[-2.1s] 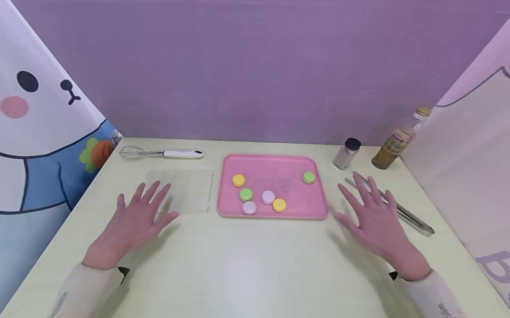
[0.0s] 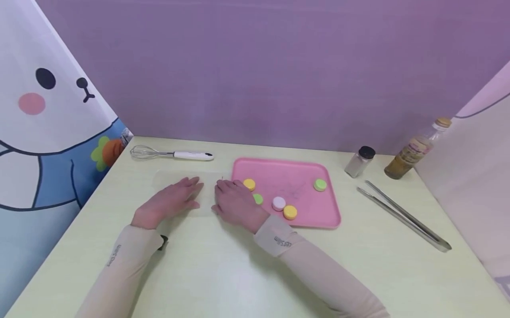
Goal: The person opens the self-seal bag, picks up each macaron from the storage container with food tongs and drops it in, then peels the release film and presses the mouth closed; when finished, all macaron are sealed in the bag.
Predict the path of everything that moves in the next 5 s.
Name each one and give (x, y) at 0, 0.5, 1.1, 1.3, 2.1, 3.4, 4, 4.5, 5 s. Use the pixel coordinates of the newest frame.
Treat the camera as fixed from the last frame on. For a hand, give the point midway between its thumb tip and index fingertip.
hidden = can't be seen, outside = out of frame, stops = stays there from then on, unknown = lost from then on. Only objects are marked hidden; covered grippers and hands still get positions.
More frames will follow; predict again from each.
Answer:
left hand: (197, 195) (198, 194) (193, 194) (192, 195) (187, 191) (185, 186) stops
right hand: (212, 198) (213, 198) (215, 198) (215, 198) (214, 197) (215, 199) (227, 199) (258, 200) (307, 216)

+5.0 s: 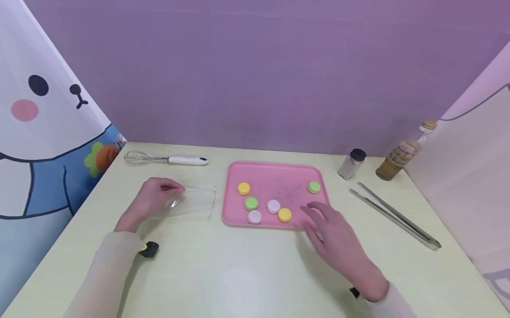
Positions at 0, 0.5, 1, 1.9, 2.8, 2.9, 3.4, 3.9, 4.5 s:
right hand: (301, 218) (349, 234) (392, 238) (419, 231) (404, 221) (403, 220) (400, 220) (402, 221) (405, 224)

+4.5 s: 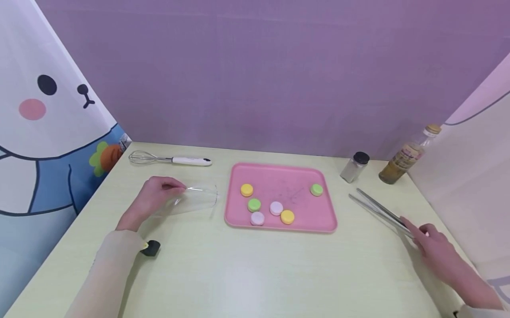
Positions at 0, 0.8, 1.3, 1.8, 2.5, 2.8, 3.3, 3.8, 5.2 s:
metal food tongs: (396, 222) (387, 223) (373, 216) (364, 212) (356, 208) (356, 208) (340, 205) (296, 206) (240, 202)
green macaron: (316, 190) (316, 190) (316, 190) (316, 190) (317, 189) (316, 189) (299, 186) (253, 193) (199, 197)
right hand: (408, 228) (400, 232) (383, 225) (371, 218) (363, 216) (362, 216) (347, 211) (306, 211) (251, 202)

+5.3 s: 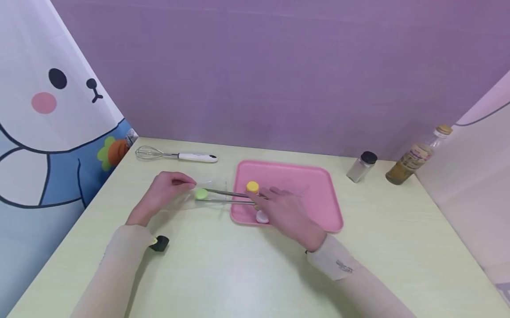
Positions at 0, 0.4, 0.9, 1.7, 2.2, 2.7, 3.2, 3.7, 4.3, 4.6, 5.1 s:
metal food tongs: (244, 199) (236, 199) (228, 198) (224, 195) (221, 195) (223, 196) (242, 200) (268, 197) (318, 215) (338, 226) (351, 231)
green macaron: (201, 193) (193, 195) (185, 195) (182, 193) (180, 194) stops
right hand: (255, 200) (246, 198) (238, 197) (235, 193) (229, 195) (233, 196) (251, 200) (277, 200) (329, 218) (350, 232) (363, 239)

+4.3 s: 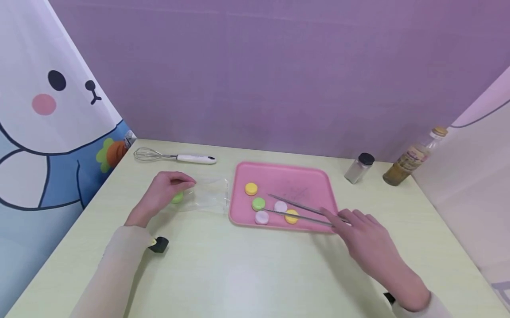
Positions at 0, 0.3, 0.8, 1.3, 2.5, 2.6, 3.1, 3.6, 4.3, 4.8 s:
metal food tongs: (316, 216) (336, 227) (349, 232) (339, 230) (323, 219) (314, 215) (279, 202) (266, 200) (237, 202) (227, 202)
yellow macaron: (292, 216) (292, 216) (292, 216) (292, 215) (272, 204) (265, 202) (233, 193) (221, 194) (193, 201) (182, 203)
right hand: (327, 219) (348, 232) (361, 239) (351, 235) (332, 222) (325, 219) (290, 206) (276, 203) (248, 203) (240, 201)

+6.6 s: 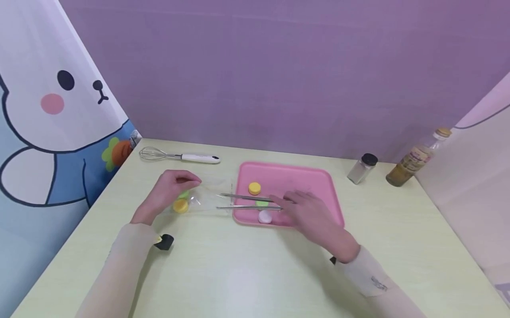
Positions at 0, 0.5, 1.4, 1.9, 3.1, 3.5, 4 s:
metal food tongs: (266, 203) (303, 211) (339, 228) (333, 226) (317, 218) (295, 212) (272, 204)
lilac macaron: (285, 207) (285, 207) (285, 207) (283, 207) (270, 203) (249, 200) (227, 196)
right hand: (276, 207) (315, 217) (347, 231) (337, 229) (328, 223) (306, 215) (283, 207)

